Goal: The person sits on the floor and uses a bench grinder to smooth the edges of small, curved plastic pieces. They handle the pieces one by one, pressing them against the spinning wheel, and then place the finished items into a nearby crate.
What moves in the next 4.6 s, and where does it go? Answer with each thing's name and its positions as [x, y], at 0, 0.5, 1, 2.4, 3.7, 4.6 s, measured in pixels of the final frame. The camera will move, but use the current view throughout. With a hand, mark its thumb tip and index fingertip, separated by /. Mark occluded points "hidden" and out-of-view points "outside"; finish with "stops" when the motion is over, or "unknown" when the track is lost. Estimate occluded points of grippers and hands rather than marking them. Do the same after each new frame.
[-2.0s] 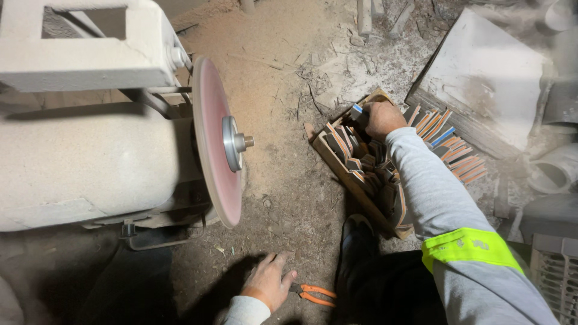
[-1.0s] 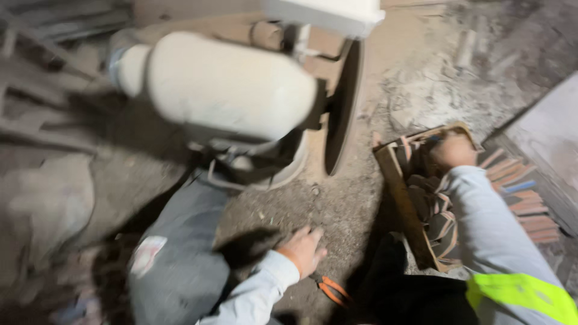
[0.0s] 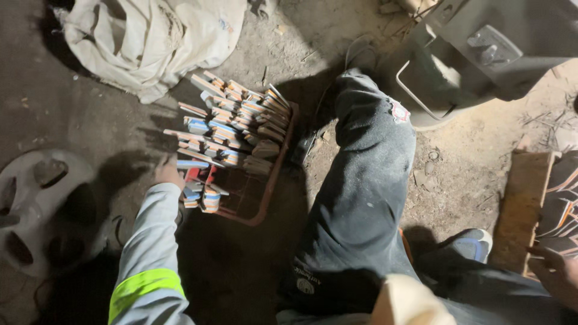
stack of grey, orange and white curved pieces: hidden hidden hidden [198, 154] [351, 205] [236, 176]
dark brown curved piece: [540, 253] [525, 256] [520, 253] hidden hidden [409, 137]
left hand: [182, 169]/[175, 152] [182, 163]/[182, 165] [190, 154]/[175, 145] [191, 154]/[196, 150] [323, 176]/[331, 172] [225, 170]/[223, 164]
right hand: [516, 245]/[515, 227] [494, 242]/[495, 225] [484, 231]/[487, 219] [506, 229]/[513, 213] [364, 227]/[349, 229] [411, 160]/[403, 138]

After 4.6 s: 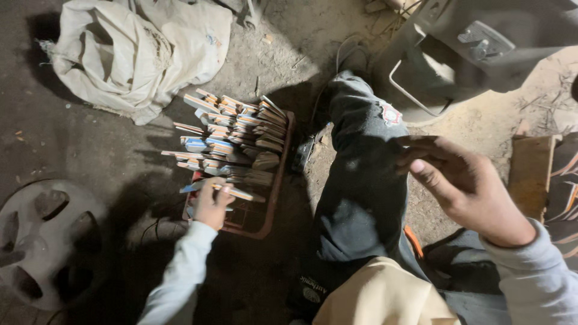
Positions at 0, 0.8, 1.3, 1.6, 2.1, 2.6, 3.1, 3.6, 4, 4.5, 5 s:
stack of grey, orange and white curved pieces: [237, 192] [238, 186] [248, 185] [247, 184] [248, 184] [248, 184] [248, 184] [248, 184] [248, 184] [248, 184] hidden
dark brown curved piece: [408, 144] [406, 152] [409, 151] [418, 155] [430, 158] [427, 156] [425, 166] [432, 177] [430, 179] [440, 170] [546, 212]
grey curved piece with blue marks: hidden hidden hidden hidden hidden hidden [196, 207] [196, 210] [197, 216] [157, 219] outside
left hand: [225, 187]/[223, 181] [224, 182]/[220, 176] [241, 183]/[233, 174] [242, 181]/[223, 178] [183, 188]/[174, 173] [208, 206]/[199, 188] [175, 191]/[183, 209] [199, 198]/[198, 202] [193, 208]/[186, 208] [149, 240]/[134, 238] [492, 223]/[522, 221]
right hand: [413, 168]/[402, 145] [408, 172]/[396, 153] [411, 173]/[398, 154] [422, 174]/[412, 159] [436, 179]/[426, 162] [429, 176]/[415, 161] [430, 187]/[418, 169] [426, 198]/[419, 182] [425, 199]/[418, 181] [437, 185]/[431, 165] [532, 244]/[496, 223]

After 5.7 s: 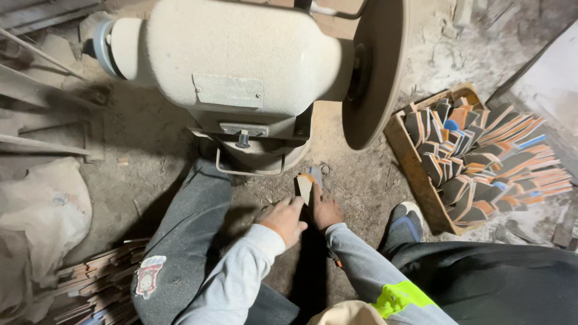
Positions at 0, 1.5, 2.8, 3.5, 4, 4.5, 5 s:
grey curved piece with blue marks: [314, 174] [417, 242] stops
white curved plastic piece: hidden [360, 141] [355, 144] [356, 154] [359, 155] [379, 199] [361, 151]
orange curved plastic piece: [307, 178] [372, 242] stops
left hand: [302, 227]/[297, 208] [358, 176]/[363, 164] [349, 187]/[352, 178] [353, 192]/[352, 180] [353, 197]/[359, 187] [373, 240]/[366, 195] [356, 183]/[358, 172]
right hand: [308, 207]/[318, 182] [381, 153]/[371, 117] [358, 174]/[358, 138] [367, 175]/[368, 137] [366, 181]/[361, 143] [408, 213]/[399, 199] [380, 172]/[372, 131]

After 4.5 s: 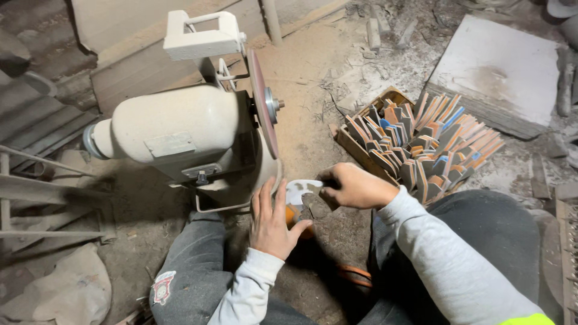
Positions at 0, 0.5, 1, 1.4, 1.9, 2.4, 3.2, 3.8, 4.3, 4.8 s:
white curved plastic piece: [300, 188] [283, 157] [287, 182] [287, 175] [285, 177] [281, 158] [301, 155] [279, 149] [300, 185] [284, 170]
left hand: [307, 222]/[283, 186] [289, 183]/[295, 176] [296, 203]/[298, 194] [294, 205]/[283, 186] [294, 204]/[279, 184] [287, 180]/[293, 180] [314, 206]/[292, 181] [286, 172]/[292, 163] [293, 224]/[288, 201] [297, 208]/[297, 198]
right hand: [325, 192]/[320, 185] [294, 168]/[282, 141] [303, 182]/[287, 163] [304, 180]/[290, 162] [309, 178]/[287, 164] [295, 163]/[278, 141] [310, 176]/[319, 163] [293, 155]/[276, 131] [323, 196]/[309, 178] [297, 176]/[283, 153]

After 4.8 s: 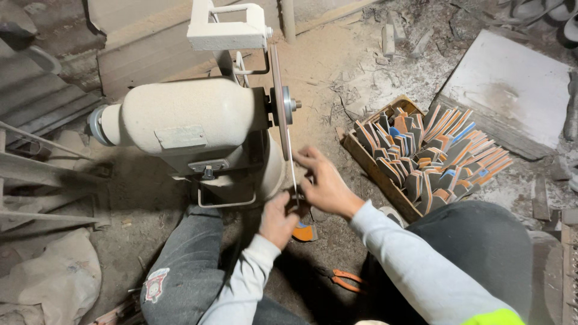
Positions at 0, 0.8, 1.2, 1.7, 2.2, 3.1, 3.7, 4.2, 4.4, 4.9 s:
white curved plastic piece: [294, 173] [333, 213] [349, 228] stops
orange curved plastic piece: [303, 233] [288, 216] [273, 199] [295, 208] [301, 162] [302, 171] [299, 162] [305, 165] [299, 143] [316, 190]
left hand: [303, 212]/[303, 202] [291, 230]/[278, 209] [288, 225]/[277, 207] [301, 232]/[296, 209] [310, 198]/[309, 188] [305, 209]/[302, 193] [306, 209]/[304, 199] [312, 202]/[309, 189] [301, 172]/[303, 167] [314, 227]/[300, 203]
right hand: [307, 181]/[294, 155] [345, 221]/[343, 214] [302, 234]/[298, 224] [328, 190]/[315, 186] [308, 165]/[299, 139] [319, 182]/[304, 151] [311, 177]/[298, 148] [311, 167]/[301, 152] [309, 149]/[296, 124] [332, 213]/[308, 190]

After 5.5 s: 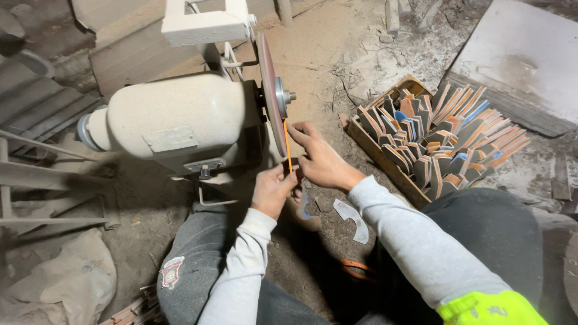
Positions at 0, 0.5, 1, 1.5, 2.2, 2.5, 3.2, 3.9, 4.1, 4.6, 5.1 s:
orange curved plastic piece: [288, 148] [304, 187] [316, 185] [286, 145] [296, 181] [287, 152] [289, 159] [294, 180] [291, 163] [300, 187] [318, 159]
left hand: [298, 173]/[302, 166] [322, 219]/[313, 206] [324, 221]/[299, 178] [301, 168]/[299, 156] [313, 216]/[297, 192] [306, 180]/[305, 170] [309, 200]/[305, 186] [306, 214]/[282, 187] [310, 199]/[308, 184] [300, 217]/[281, 186] [336, 210]/[312, 183]
right hand: [304, 157]/[288, 125] [323, 214]/[304, 178] [330, 176]/[322, 161] [303, 147]/[285, 120] [319, 189]/[300, 165] [301, 153]/[286, 127] [305, 170]/[292, 149] [319, 189]/[303, 173] [305, 170]/[290, 148] [330, 171]/[313, 169] [324, 178]/[333, 165]

